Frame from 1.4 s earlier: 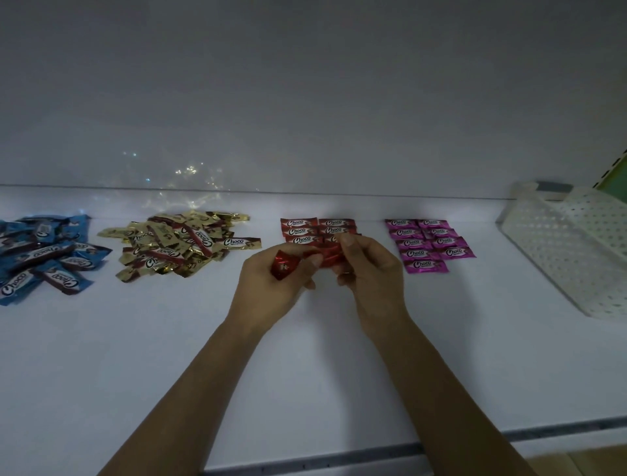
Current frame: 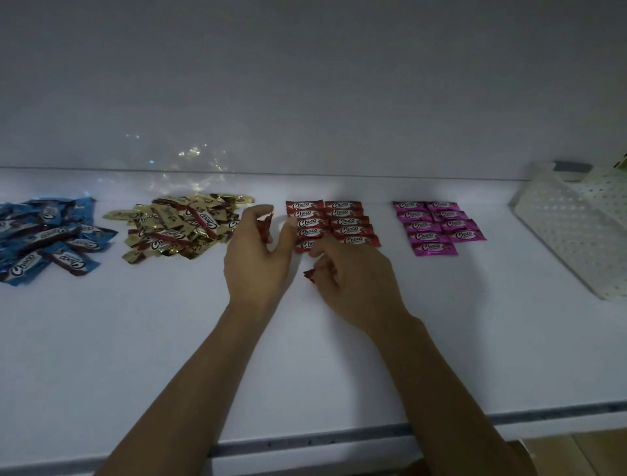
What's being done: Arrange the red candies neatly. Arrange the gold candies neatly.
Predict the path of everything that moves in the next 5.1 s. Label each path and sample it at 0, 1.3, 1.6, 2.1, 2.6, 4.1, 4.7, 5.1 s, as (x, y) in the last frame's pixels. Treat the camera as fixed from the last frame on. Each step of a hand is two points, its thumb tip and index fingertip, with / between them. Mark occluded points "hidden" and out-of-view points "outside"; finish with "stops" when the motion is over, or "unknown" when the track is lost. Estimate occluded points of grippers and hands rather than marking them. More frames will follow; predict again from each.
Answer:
red Choco candy: (265, 228) (331, 255) (330, 256) (309, 258) (316, 258) stops
red Choco candy: (311, 275) (365, 254) (358, 253) (361, 253) stops
pile of gold candies: (181, 227) (181, 227) (181, 227) (181, 227) (173, 225) (195, 224) (202, 262) (161, 314)
left hand: (288, 216)/(276, 207) (337, 274)/(328, 265) (335, 271)/(326, 266) (304, 259)/(306, 254) (162, 303)/(125, 252) (180, 195)/(177, 199) (158, 232)/(175, 225) (120, 292)/(113, 273)
right hand: (320, 264)/(311, 253) (373, 269)/(364, 263) (367, 274)/(354, 257) (323, 263)/(310, 251) (161, 245)/(192, 199) (183, 214)/(189, 202) (180, 253)/(182, 232) (133, 308)/(125, 288)

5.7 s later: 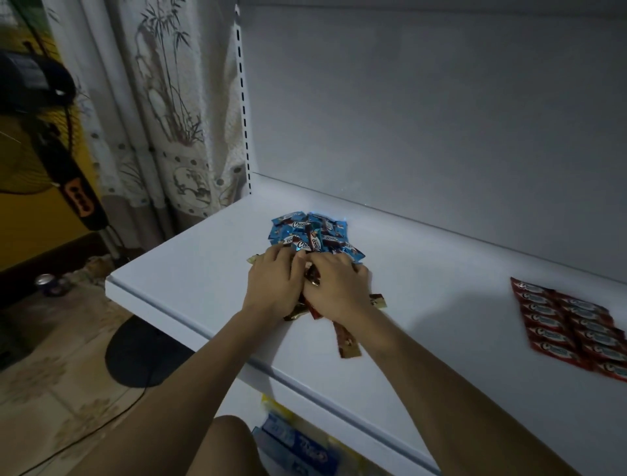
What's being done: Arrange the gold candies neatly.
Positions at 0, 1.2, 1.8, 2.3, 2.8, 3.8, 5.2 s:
pile of gold candies: (312, 292) (311, 296) (305, 293) (301, 298) (306, 304) (299, 285) (287, 288)
pile of blue candies: (313, 235) (313, 235) (300, 231) (310, 230) stops
left hand: (301, 250)/(298, 252) (348, 331)/(333, 267) (338, 331)/(328, 271) (343, 333)/(327, 264) (394, 337)/(371, 266) (371, 274)/(372, 251) (436, 275)/(445, 287)
right hand: (298, 269)/(304, 256) (332, 284)/(325, 275) (314, 237)/(300, 242) (343, 284)/(333, 275) (396, 311)/(382, 296) (401, 310)/(387, 303) (472, 287)/(458, 293)

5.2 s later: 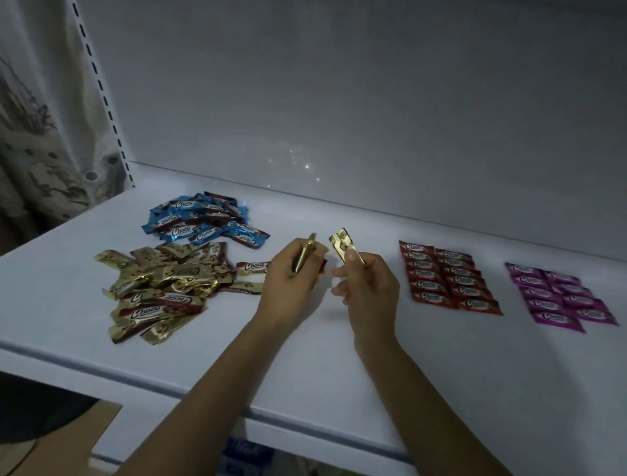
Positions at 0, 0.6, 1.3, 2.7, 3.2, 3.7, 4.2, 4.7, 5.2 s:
gold Choco candy: (346, 247) (337, 254) (350, 256) (335, 261) (319, 227) (327, 228) stops
gold Choco candy: hidden hidden hidden hidden hidden (280, 280) (336, 249) (334, 246) (344, 269)
left hand: (320, 247)/(328, 257) (315, 249)/(323, 255) (316, 250)/(327, 257) (309, 244)/(318, 240) (308, 243)/(318, 252) (282, 231)/(290, 237) (290, 233)/(292, 236) (323, 253)/(324, 257) (314, 248)/(317, 250)
right hand: (352, 252)/(341, 260) (344, 258)/(348, 242) (348, 261)/(352, 252) (354, 270)/(331, 270) (316, 235)/(315, 225) (273, 298)/(297, 288) (344, 252)/(338, 252) (344, 255)/(348, 240) (357, 261)/(354, 269)

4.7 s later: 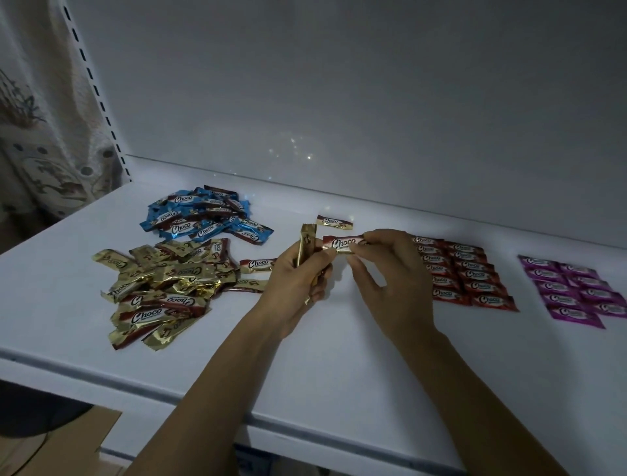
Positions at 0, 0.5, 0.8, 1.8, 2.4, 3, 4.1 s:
gold Choco candy: (343, 243) (352, 266) (345, 274) (354, 227) (371, 229) stops
gold Choco candy: hidden hidden hidden hidden (330, 263) (352, 263) (323, 239)
left hand: (331, 250)/(332, 255) (321, 246)/(325, 248) (316, 246)/(322, 245) (303, 235)/(318, 235) (323, 238)/(327, 230) (347, 258)/(351, 273) (293, 223)/(326, 250)
right hand: (354, 253)/(357, 237) (366, 257)/(363, 266) (354, 267)/(353, 259) (345, 232)/(343, 235) (338, 256)/(337, 263) (353, 247)/(350, 250) (330, 257)/(322, 240)

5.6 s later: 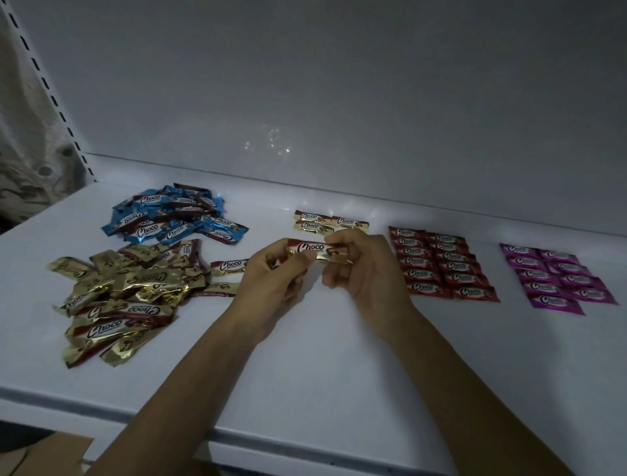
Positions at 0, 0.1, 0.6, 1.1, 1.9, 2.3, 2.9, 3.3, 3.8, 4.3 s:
gold Choco candy: (318, 250) (316, 247) (323, 245) (341, 246) (347, 232) stops
gold Choco candy: hidden hidden hidden (304, 247) (303, 239) (316, 243) (299, 237) (299, 238) (313, 242) (322, 272)
left hand: (315, 252)/(314, 261) (314, 249)/(313, 259) (310, 242)/(323, 250) (309, 246)/(301, 228) (301, 239)/(301, 222) (303, 242)/(309, 241) (290, 240)/(300, 228) (290, 242)/(298, 227) (297, 241)/(302, 252) (278, 238)/(283, 227)
right hand: (344, 239)/(325, 245) (325, 245)/(323, 239) (324, 258)/(324, 237) (346, 267)/(333, 245) (343, 254)/(343, 229) (339, 251)/(340, 236) (318, 253)/(319, 242) (306, 255)/(311, 242) (324, 237)/(322, 246) (319, 262)/(322, 239)

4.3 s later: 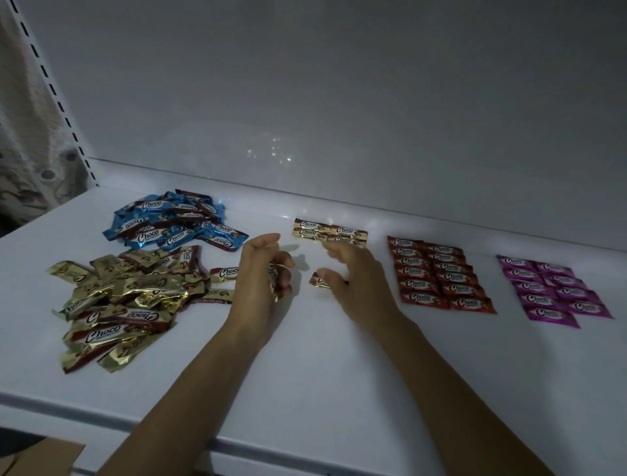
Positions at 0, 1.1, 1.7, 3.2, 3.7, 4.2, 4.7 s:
gold Choco candy: (321, 281) (305, 241) stops
gold Choco candy: (275, 280) (277, 279) (315, 258) (346, 250) stops
left hand: (278, 246)/(283, 235) (279, 254)/(288, 233) (302, 252)/(321, 247) (318, 279)/(308, 258) (291, 278)/(298, 260) (168, 314)/(137, 253) (173, 315)/(145, 259)
right hand: (318, 270)/(321, 248) (323, 262)/(304, 247) (333, 253)/(330, 262) (325, 269)/(336, 246) (291, 286)/(283, 278) (175, 277)/(176, 247) (167, 294)/(181, 271)

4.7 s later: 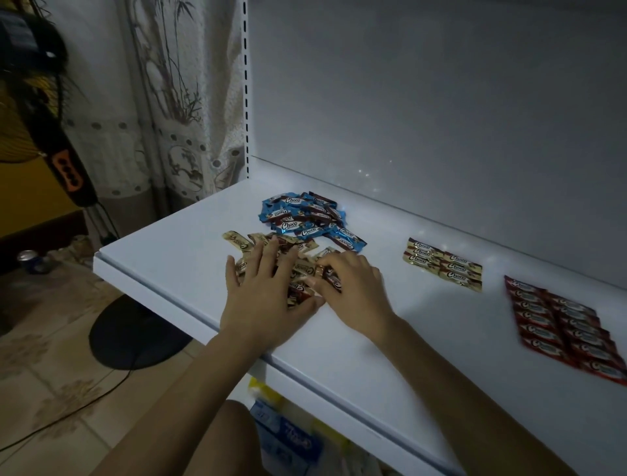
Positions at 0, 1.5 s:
left hand: (321, 292)/(298, 243) (358, 308)/(353, 277)
right hand: (308, 275)/(316, 260) (358, 279)/(350, 267)

